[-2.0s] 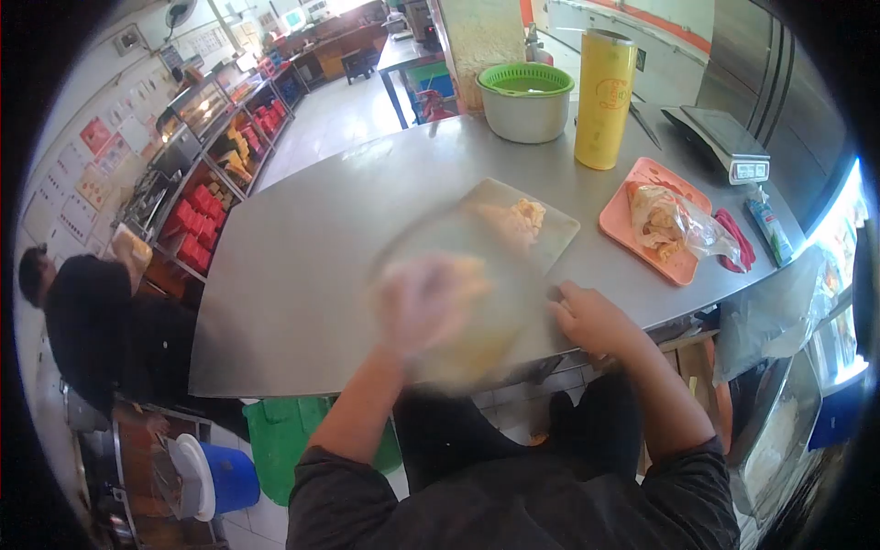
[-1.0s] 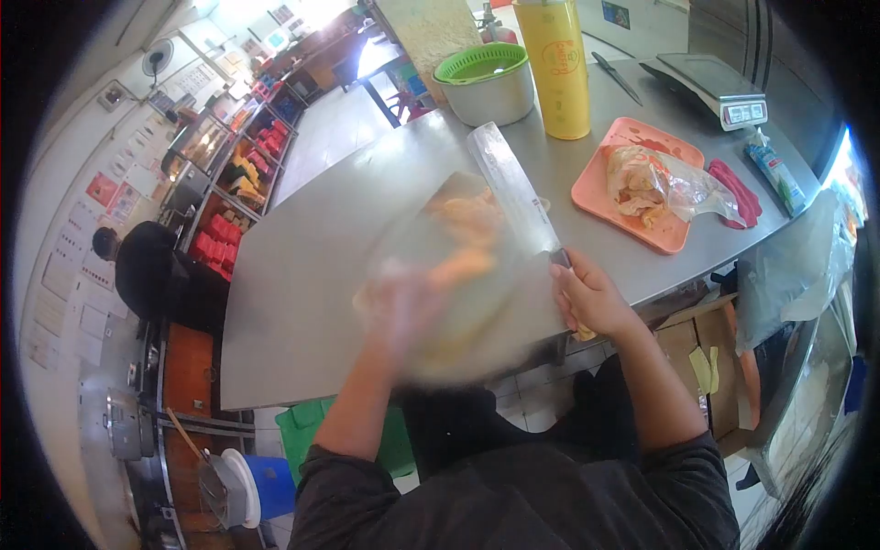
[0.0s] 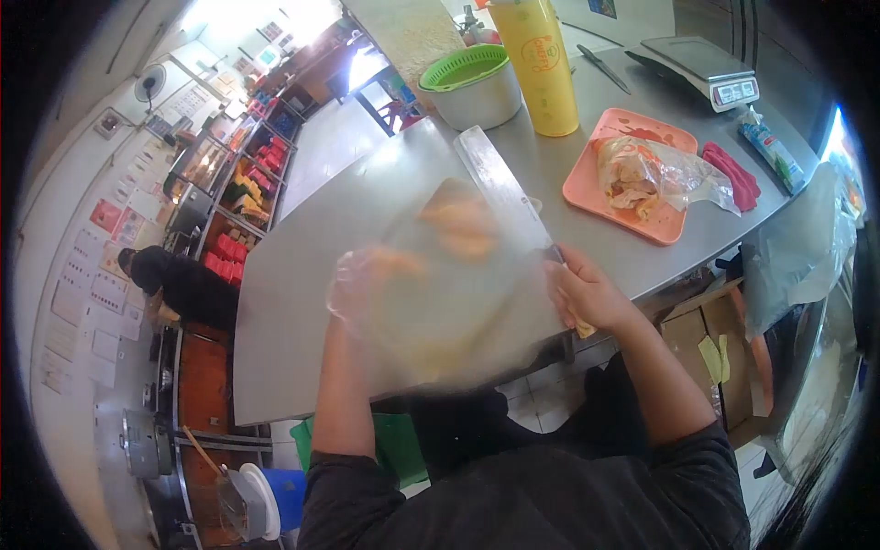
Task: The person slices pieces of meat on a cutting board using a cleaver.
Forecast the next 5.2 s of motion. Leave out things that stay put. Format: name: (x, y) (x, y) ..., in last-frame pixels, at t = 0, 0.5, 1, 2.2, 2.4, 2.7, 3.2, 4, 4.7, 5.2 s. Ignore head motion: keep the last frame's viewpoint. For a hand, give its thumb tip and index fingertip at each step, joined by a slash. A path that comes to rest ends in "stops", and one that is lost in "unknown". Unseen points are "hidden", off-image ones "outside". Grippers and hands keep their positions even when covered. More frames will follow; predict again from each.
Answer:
steel cleaver: (509, 198) (510, 197) (502, 202) (436, 290) (469, 312) (441, 283) (442, 287) (466, 253) (484, 223) (488, 218)
raw meat piece: (399, 263) (420, 244) (442, 276) (422, 295) (434, 285) (419, 287) (435, 284) (411, 297) (434, 289) (433, 284)
left hand: (382, 260)/(387, 261) (380, 260)/(383, 256) (404, 314)/(398, 307) (415, 295)/(414, 292) (418, 292)/(416, 291) (421, 296)/(420, 292) (416, 292)/(410, 294) (392, 309)/(388, 315) (416, 295)/(403, 281) (401, 290)/(397, 292)
right hand: (546, 265)/(538, 269) (547, 266)/(538, 268) (540, 268)/(534, 272) (487, 329)/(491, 321) (527, 361)/(530, 351) (489, 333)/(492, 324) (495, 336)/(496, 327) (511, 290)/(522, 280) (528, 291)/(530, 294) (532, 287)/(532, 290)

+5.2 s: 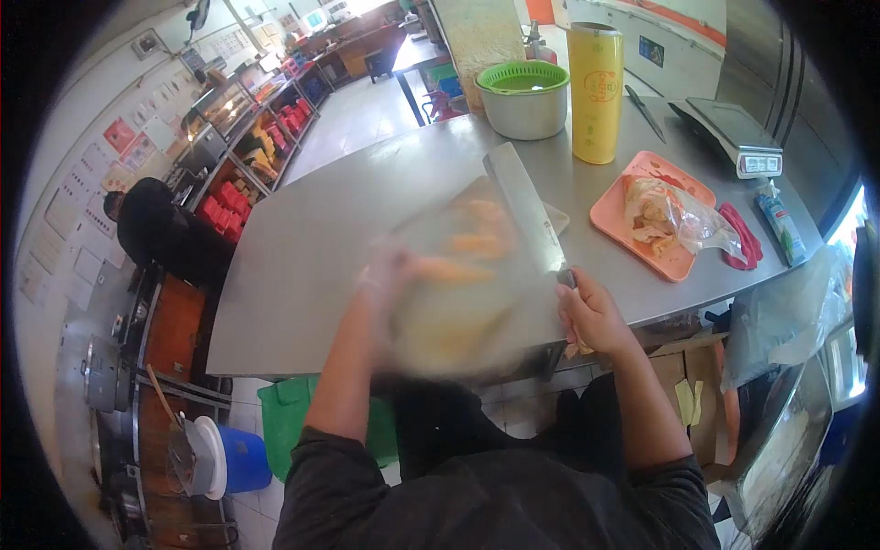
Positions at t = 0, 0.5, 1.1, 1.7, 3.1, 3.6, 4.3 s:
steel cleaver: (531, 217) (532, 213) (519, 224) (455, 288) (487, 239) (511, 119) (508, 120)
raw meat piece: (451, 269) (443, 256) (460, 291) (454, 282) hidden hidden hidden
pile of sliced meat: (483, 221) (483, 221) (483, 221) (483, 221) (483, 221) (501, 212) (537, 204)
left hand: (420, 268)/(414, 269) (422, 251)/(424, 255) (429, 306)/(427, 301) (442, 301)/(443, 292) (436, 299)/(437, 292) (458, 254)/(458, 240) (537, 240)/(528, 192)
right hand: (558, 288)/(555, 292) (559, 284)/(556, 289) (548, 287)/(548, 293) (491, 336)/(503, 331) (526, 280)/(541, 272) (535, 173)/(537, 172) (539, 175)/(544, 173)

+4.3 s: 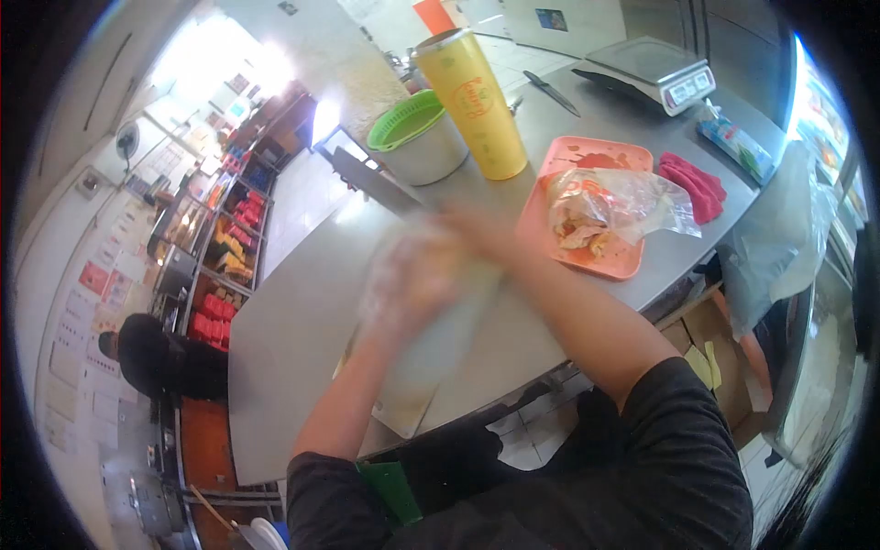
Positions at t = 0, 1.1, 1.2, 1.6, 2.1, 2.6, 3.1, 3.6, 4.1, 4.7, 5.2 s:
steel cleaver: (385, 188) (401, 177) (400, 176) (403, 175) (388, 228) (381, 238) (351, 232) (377, 243) (388, 241) (379, 224) (385, 210)
raw meat piece: hidden hidden hidden hidden hidden hidden (545, 158) (368, 305) (363, 344) (401, 357) (387, 353)
pile of sliced meat: (437, 268) (426, 273) (425, 272) (418, 282) stops
left hand: (458, 298)/(435, 250) (405, 298)/(401, 285) (406, 285)/(405, 272) (447, 293)/(436, 261) (599, 237)/(590, 231) (587, 221)/(585, 217) (528, 163)/(534, 154) (350, 307)/(347, 289) (339, 331)/(336, 323) (378, 369)/(366, 358) (385, 360)/(377, 371)
right hand: (436, 231)/(445, 223) (443, 220)/(453, 213) (444, 219)/(454, 213) (443, 218)/(453, 212) (441, 270)/(448, 255) (436, 259)/(430, 246) (437, 269)/(436, 261) (434, 271)/(434, 260) (436, 261)/(444, 251) (429, 254)/(435, 243) (430, 247)/(438, 237)

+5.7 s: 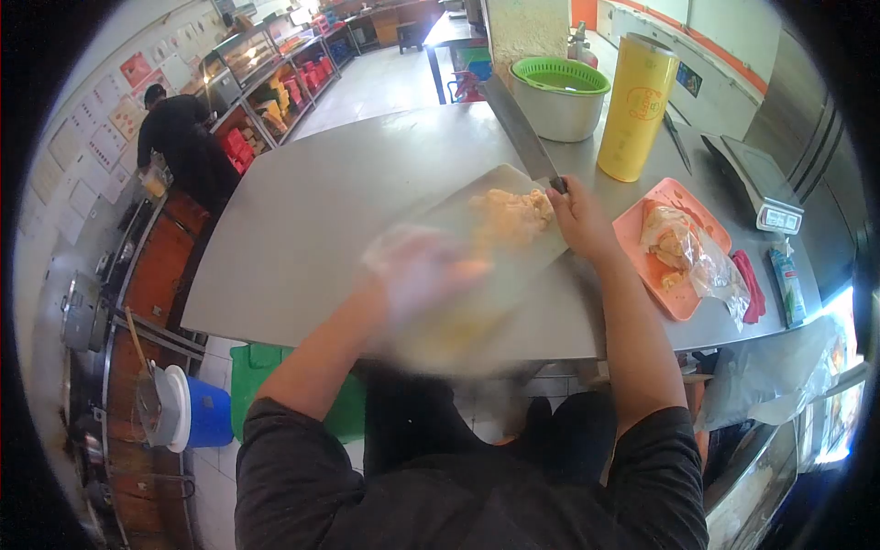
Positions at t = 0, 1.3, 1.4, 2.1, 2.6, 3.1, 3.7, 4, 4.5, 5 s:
steel cleaver: (525, 135) (530, 138) (528, 137) (529, 136) (529, 139) (529, 140) (505, 154) (459, 242) (479, 256) (448, 278)
raw meat piece: (467, 271) (466, 270) (467, 270) (446, 239) (464, 232) (476, 242) (468, 268) (443, 278) stops
left hand: (466, 280)/(449, 273) (463, 287)/(440, 279) (460, 288)/(438, 282) (429, 244)/(416, 246) (438, 227)/(437, 219) (478, 234)/(473, 230) (445, 288)/(438, 284) (439, 291)/(430, 288) (438, 299)/(424, 292) (436, 298)/(435, 298)
right hand: (551, 193)/(558, 189) (557, 189)/(563, 183) (557, 190)/(563, 184) (558, 191)/(564, 189) (557, 192)/(563, 191) (558, 193)/(563, 193) (544, 204)/(549, 192) (505, 290)/(520, 282) (522, 311)/(542, 304) (489, 333)/(504, 324)

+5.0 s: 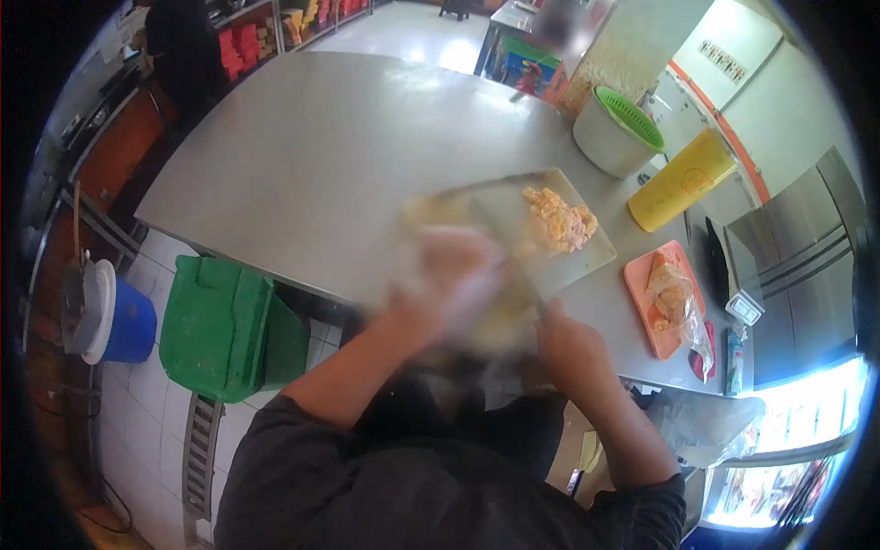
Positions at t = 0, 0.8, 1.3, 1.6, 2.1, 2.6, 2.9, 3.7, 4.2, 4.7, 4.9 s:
steel cleaver: (512, 261) (532, 306) (560, 270) (573, 264) (643, 272) (644, 272) (641, 270) (537, 255) (496, 233) (515, 272) (536, 318)
raw meat piece: (498, 261) (495, 267) (506, 272) (501, 272) (561, 249) (574, 252) (536, 260) (501, 260) (490, 260) (497, 267) (512, 252)
left hand: (490, 276)/(484, 275) (489, 270)/(483, 267) (496, 273)/(484, 269) (493, 258)/(473, 253) (547, 243)/(547, 235) (554, 245)/(562, 240) (529, 278)/(526, 261) (479, 269)/(474, 261) (480, 260)/(476, 255) (477, 263)/(479, 255) (471, 263)/(474, 257)
right hand: (539, 327)/(554, 322) (564, 362)/(578, 360) (585, 332)/(598, 326) (592, 335)/(592, 336) (631, 332)/(617, 333) (630, 333)/(617, 334) (628, 333)/(616, 334) (542, 333)/(552, 328) (507, 302)/(512, 294) (533, 361)/(537, 354) (556, 397)/(563, 390)

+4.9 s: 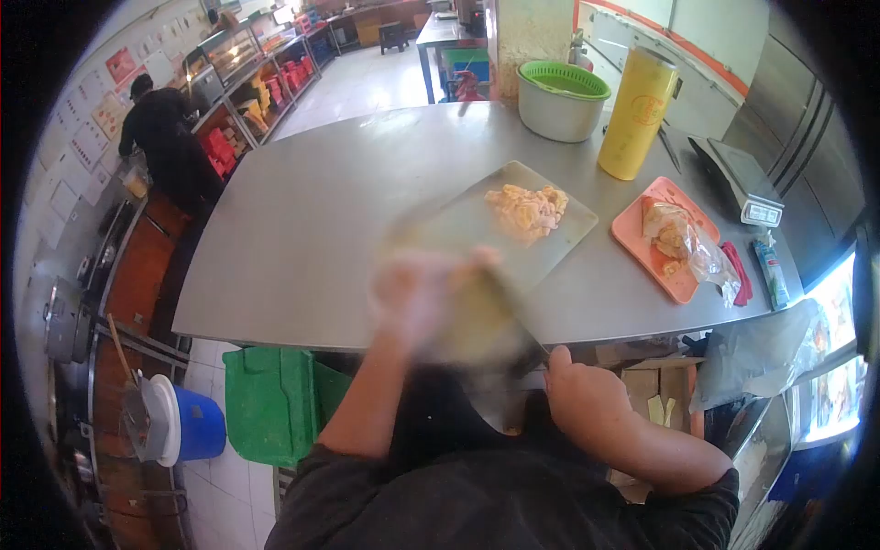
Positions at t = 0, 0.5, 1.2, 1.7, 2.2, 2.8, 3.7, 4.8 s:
steel cleaver: (514, 311) (532, 237) (627, 222) (637, 219) (650, 220) hidden hidden hidden
pile of sliced meat: (527, 210) (527, 210) (536, 210) (565, 210) (591, 200) (574, 202) (574, 202) hidden
clear plastic bag of meat: (685, 242) (685, 242) (685, 242) (685, 242) (685, 242) (702, 252) (691, 248) (736, 272)
left hand: (444, 282)/(446, 276) (453, 302)/(447, 291) (493, 234)/(489, 207) (574, 238)/(586, 205) (598, 206)/(588, 202) (679, 268)/(672, 261) (675, 265)/(668, 255) (709, 231)/(697, 216)
right hand: (558, 379)/(564, 370) (571, 294)/(580, 290) (630, 294)/(618, 284) (641, 286)/(625, 278) (646, 274)/(631, 274) (639, 270)/(625, 271) (631, 274)/(617, 277) (649, 272)/(636, 277)

